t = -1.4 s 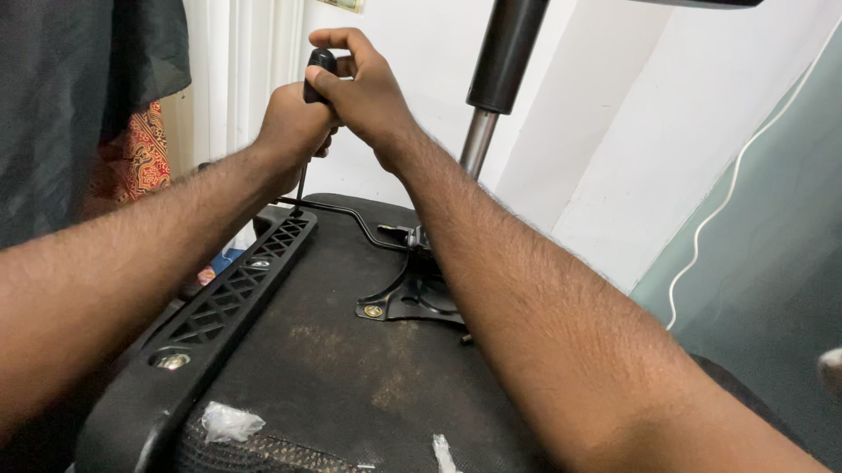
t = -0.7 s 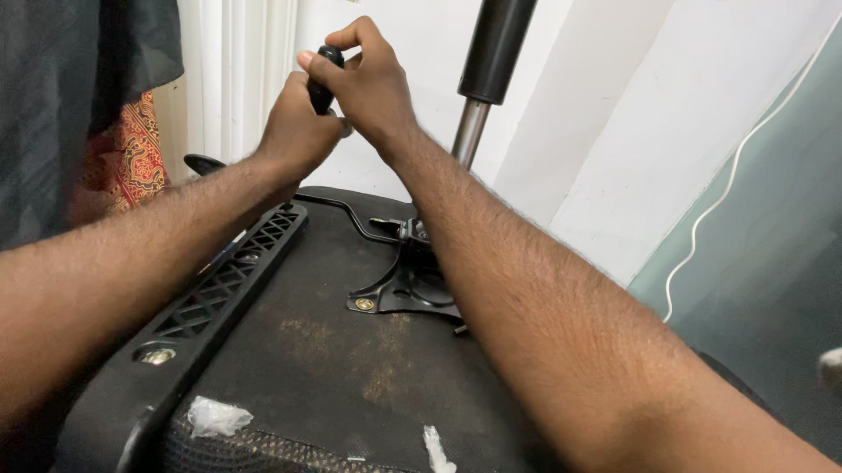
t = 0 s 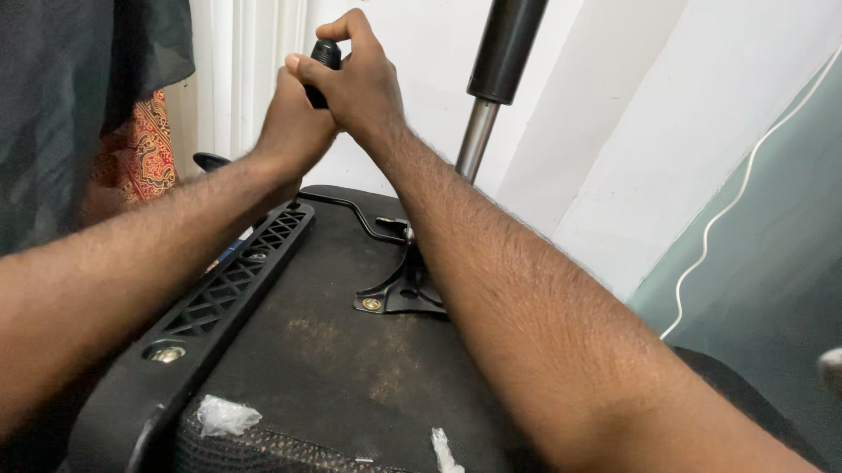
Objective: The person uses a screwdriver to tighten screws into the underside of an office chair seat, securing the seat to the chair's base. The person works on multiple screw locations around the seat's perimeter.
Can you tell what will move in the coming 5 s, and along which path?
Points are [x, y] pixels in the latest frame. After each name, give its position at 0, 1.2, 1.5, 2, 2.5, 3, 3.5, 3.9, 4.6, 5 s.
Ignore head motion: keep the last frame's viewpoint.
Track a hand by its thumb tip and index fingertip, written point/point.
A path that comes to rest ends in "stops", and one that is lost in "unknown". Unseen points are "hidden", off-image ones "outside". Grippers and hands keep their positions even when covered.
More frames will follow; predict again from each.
black-handled screwdriver: [316, 105] [300, 107] [297, 110] [306, 103] [306, 106] [296, 110] [303, 106] [301, 110] [298, 108] [292, 116]
left hand: [342, 105]/[338, 103] [335, 105]/[324, 100] [332, 104]/[323, 105] [344, 110]/[319, 97] [345, 115]/[316, 91] [336, 102]/[322, 104] [339, 108]/[317, 91] [336, 101]/[326, 106] [332, 101]/[324, 98] [330, 115]/[317, 112]
right hand: [290, 56]/[319, 32] [305, 57]/[316, 31] [305, 56]/[296, 24] [301, 57]/[316, 43] [293, 57]/[313, 43] [306, 57]/[303, 22] [286, 54]/[319, 38] [294, 47]/[292, 27] [299, 63]/[302, 25] [292, 65]/[296, 34]

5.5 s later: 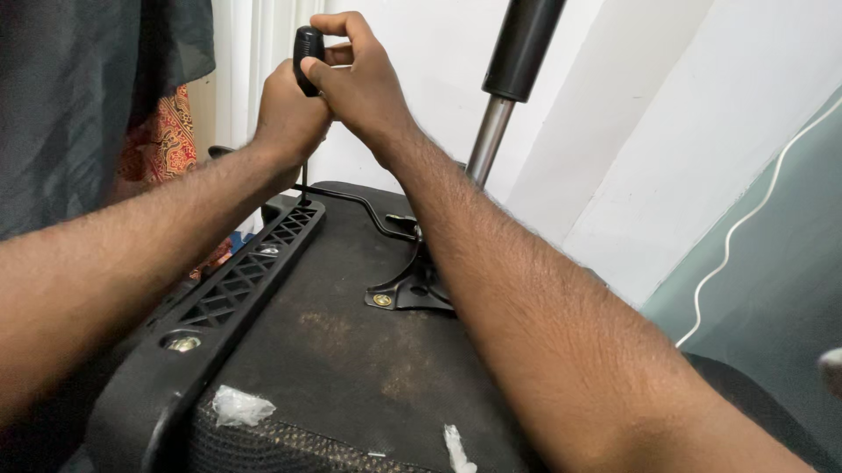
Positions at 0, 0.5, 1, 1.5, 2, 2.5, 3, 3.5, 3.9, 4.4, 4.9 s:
black-handled screwdriver: [307, 102] [310, 109] [335, 120] [333, 122] [326, 114] [341, 114] [332, 120] [329, 116] [327, 113] [318, 118] [299, 116]
left hand: [340, 93]/[336, 82] [343, 108]/[337, 100] [355, 112]/[356, 93] [359, 118]/[357, 109] [353, 109]/[343, 106] [371, 114]/[371, 115] [363, 119]/[356, 117] [362, 109]/[349, 112] [357, 106]/[357, 97] [350, 111]/[343, 114] [334, 106]/[324, 113]
right hand: [309, 62]/[318, 21] [299, 63]/[317, 35] [316, 77]/[325, 52] [334, 79]/[351, 53] [341, 73]/[342, 36] [331, 71]/[362, 52] [328, 70]/[344, 46] [344, 71]/[344, 48] [310, 70]/[336, 53] [327, 74]/[339, 56] [307, 69]/[312, 41]

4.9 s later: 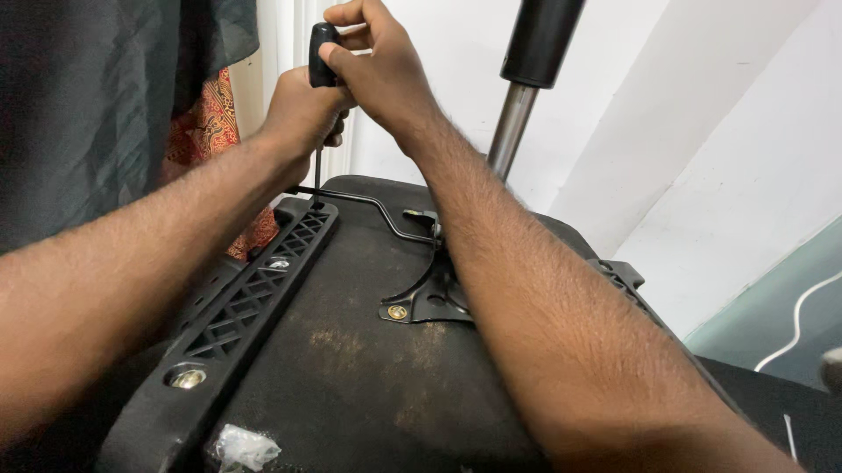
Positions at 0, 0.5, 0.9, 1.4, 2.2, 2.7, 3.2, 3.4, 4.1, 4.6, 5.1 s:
left hand: [359, 90]/[348, 98] [360, 102]/[358, 97] [358, 87]/[348, 95] [363, 91]/[349, 94] [361, 94]/[350, 99] [369, 90]/[351, 84] [367, 96]/[355, 100] [370, 93]/[355, 83] [373, 91]/[363, 90] [353, 113]/[329, 87] [361, 103]/[353, 99]
right hand: [328, 48]/[333, 14] [317, 54]/[335, 26] [331, 52]/[336, 24] [319, 55]/[342, 29] [321, 56]/[330, 30] [336, 56]/[343, 24] [328, 56]/[345, 36] [313, 46]/[343, 24] [327, 58]/[355, 33] [332, 64]/[346, 26] [314, 65]/[339, 59]

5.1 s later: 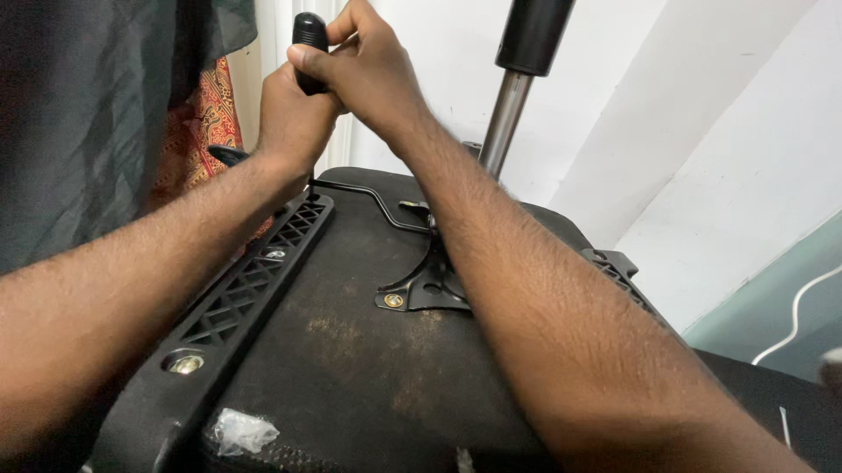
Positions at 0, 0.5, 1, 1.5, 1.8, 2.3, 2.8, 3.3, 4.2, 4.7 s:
left hand: [350, 91]/[341, 87] [354, 92]/[348, 97] [352, 89]/[319, 66] [345, 90]/[336, 97] [337, 89]/[315, 76] [345, 98]/[337, 102] [342, 102]/[330, 93] [355, 87]/[339, 87] [348, 94]/[338, 86] [347, 91]/[336, 96]
right hand: [300, 52]/[326, 45] [310, 52]/[327, 32] [313, 39]/outside [308, 50]/[318, 16] [312, 48]/[316, 1] [297, 52]/[336, 25] [323, 46]/[334, 17] [323, 44]/[336, 19] [301, 44]/[327, 10] [317, 47]/[323, 1]

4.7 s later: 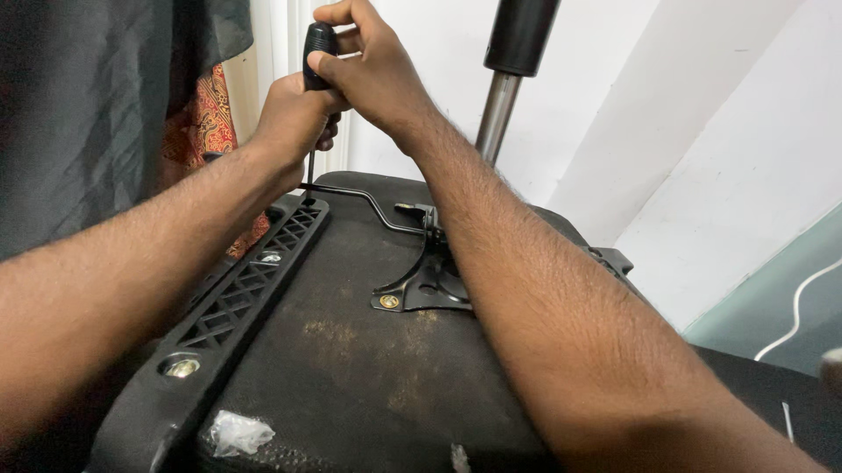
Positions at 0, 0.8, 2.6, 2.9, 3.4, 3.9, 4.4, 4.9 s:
black-handled screwdriver: [316, 100] [290, 95] [490, 72] [600, 114] [571, 135] [478, 116] [310, 101] [286, 105]
brass screw: hidden hidden [489, 326] [489, 326] [409, 293] [336, 263] [269, 236] [274, 244]
left hand: [348, 98]/[336, 103] [315, 97]/[311, 96] [437, 201]/[436, 231] [493, 308]/[458, 300] [482, 330]/[466, 312] [365, 202]/[361, 203] [273, 237]/[278, 233] [278, 246]/[277, 254]
right hand: [317, 56]/[323, 12] [274, 58]/[298, 26] outside outside/[677, 26] [635, 40]/[638, 40] [527, 13]/[531, 9] outside outside/[292, 4]

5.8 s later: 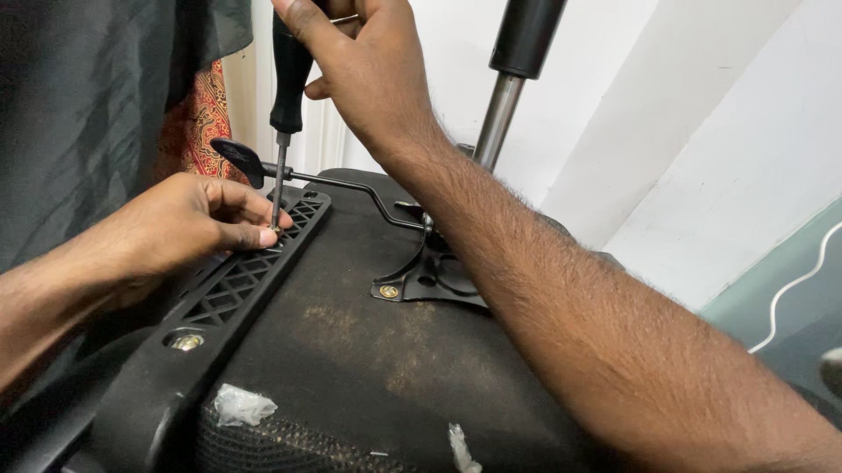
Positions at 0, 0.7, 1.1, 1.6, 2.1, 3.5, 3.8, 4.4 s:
black-handled screwdriver: [287, 105] [288, 108] [287, 107] [277, 107] [267, 108] [262, 96] [267, 96] [271, 104]
left hand: [276, 235]/[280, 237] [279, 235]/[285, 239] [275, 228]/[285, 231] [266, 233]/[272, 241] [273, 216]/[271, 223] [313, 90]/[286, 108] [312, 93]/[286, 115] [315, 93]/[317, 82]
right hand: [290, 2]/[296, 24] [288, 2]/[296, 14] outside/[292, 11] [268, 9]/outside [246, 37]/outside [267, 19]/outside [266, 25]/outside [245, 14]/outside

